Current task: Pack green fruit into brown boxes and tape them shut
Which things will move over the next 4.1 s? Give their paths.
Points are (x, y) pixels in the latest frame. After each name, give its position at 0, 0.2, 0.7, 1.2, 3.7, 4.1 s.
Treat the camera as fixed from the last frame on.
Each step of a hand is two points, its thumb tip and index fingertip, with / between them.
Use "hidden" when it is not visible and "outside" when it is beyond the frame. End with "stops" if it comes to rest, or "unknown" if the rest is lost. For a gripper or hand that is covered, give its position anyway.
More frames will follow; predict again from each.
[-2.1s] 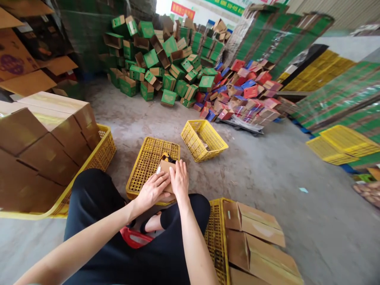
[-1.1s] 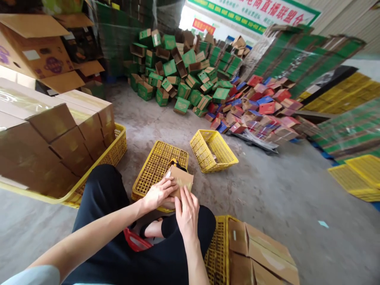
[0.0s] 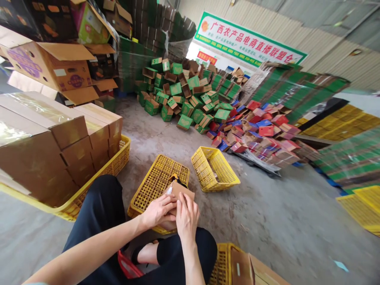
small brown cardboard box: (178, 203) (177, 202) (176, 205) (175, 206) (166, 206) (163, 205)
left hand: (177, 221)/(180, 205) (178, 223)/(179, 205) (177, 223)/(185, 194) (175, 225)/(183, 195) (153, 198)/(151, 188) (159, 213)/(164, 201)
right hand: (178, 203)/(180, 193) (180, 207)/(184, 195) (180, 206)/(184, 195) (183, 201)/(192, 193) (177, 214)/(182, 207) (173, 213)/(177, 206)

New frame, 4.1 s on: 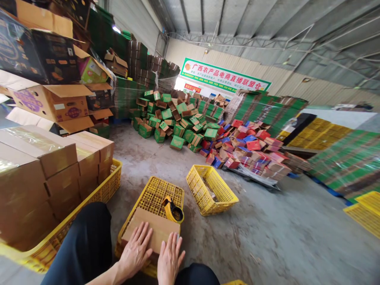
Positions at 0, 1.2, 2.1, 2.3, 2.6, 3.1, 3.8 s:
left hand: (148, 245)/(153, 228) (134, 245)/(145, 225) (131, 249)/(147, 225) (140, 249)/(153, 229) (136, 249)/(151, 228) (135, 248)/(144, 220) (136, 248)/(147, 227)
right hand: (163, 242)/(169, 232) (152, 244)/(160, 234) unknown

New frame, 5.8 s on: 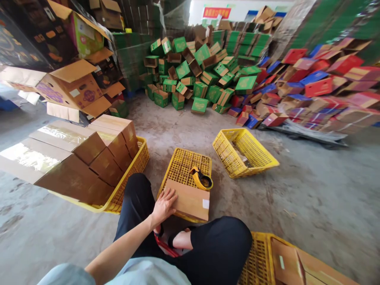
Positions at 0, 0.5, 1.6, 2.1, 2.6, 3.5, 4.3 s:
left hand: (173, 210)/(177, 195) (173, 210)/(177, 195) (173, 209)/(172, 188) (172, 209)/(171, 189) (171, 209)/(171, 189) (175, 213)/(181, 197) (173, 213)/(176, 196)

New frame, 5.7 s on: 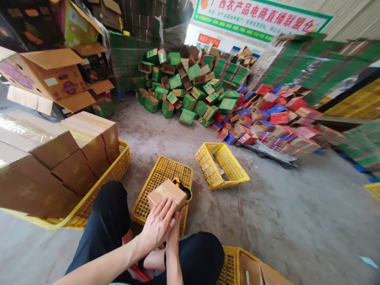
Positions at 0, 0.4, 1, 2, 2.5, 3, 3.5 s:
small brown cardboard box: (167, 199) (173, 207) (175, 215) (166, 225) stops
left hand: (172, 219)/(176, 203) (180, 233)/(183, 216) (179, 236)/(187, 220) (165, 205)/(169, 201) (160, 200)/(165, 198) (159, 201)/(161, 193) (159, 200)/(159, 189)

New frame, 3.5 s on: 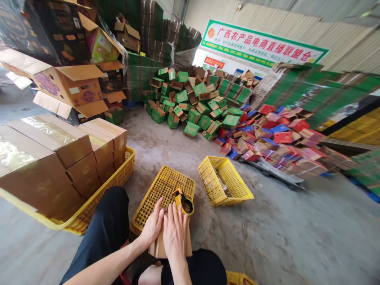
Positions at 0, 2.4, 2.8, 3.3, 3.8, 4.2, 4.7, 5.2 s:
small brown cardboard box: (170, 235) (160, 228) (159, 225) stops
left hand: (162, 209)/(162, 198) (177, 265)/(181, 242) (163, 245)/(171, 231) (151, 226)/(156, 213) (154, 225)/(156, 212) (154, 228)/(161, 216) (150, 225)/(157, 214) (146, 219)/(150, 208)
right hand: (166, 217)/(168, 206) (183, 244)/(185, 232) (180, 239)/(183, 230) (177, 241)/(183, 230) (172, 234)/(180, 228) (160, 231)/(163, 219) (161, 231)/(164, 220) (169, 234)/(177, 226)

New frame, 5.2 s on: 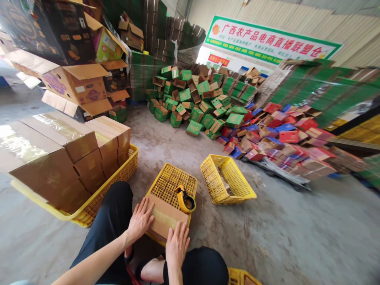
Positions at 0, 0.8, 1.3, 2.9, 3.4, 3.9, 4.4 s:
left hand: (150, 214)/(154, 203) (149, 217)/(154, 206) (143, 229)/(149, 211) (146, 210)/(145, 200) (153, 194)/(153, 196) (151, 193)/(151, 196) (150, 191)/(152, 203)
right hand: (172, 229)/(179, 222) (158, 227)/(161, 216) (162, 243)/(173, 232) (183, 234)/(186, 228) (188, 217)/(184, 221) unknown

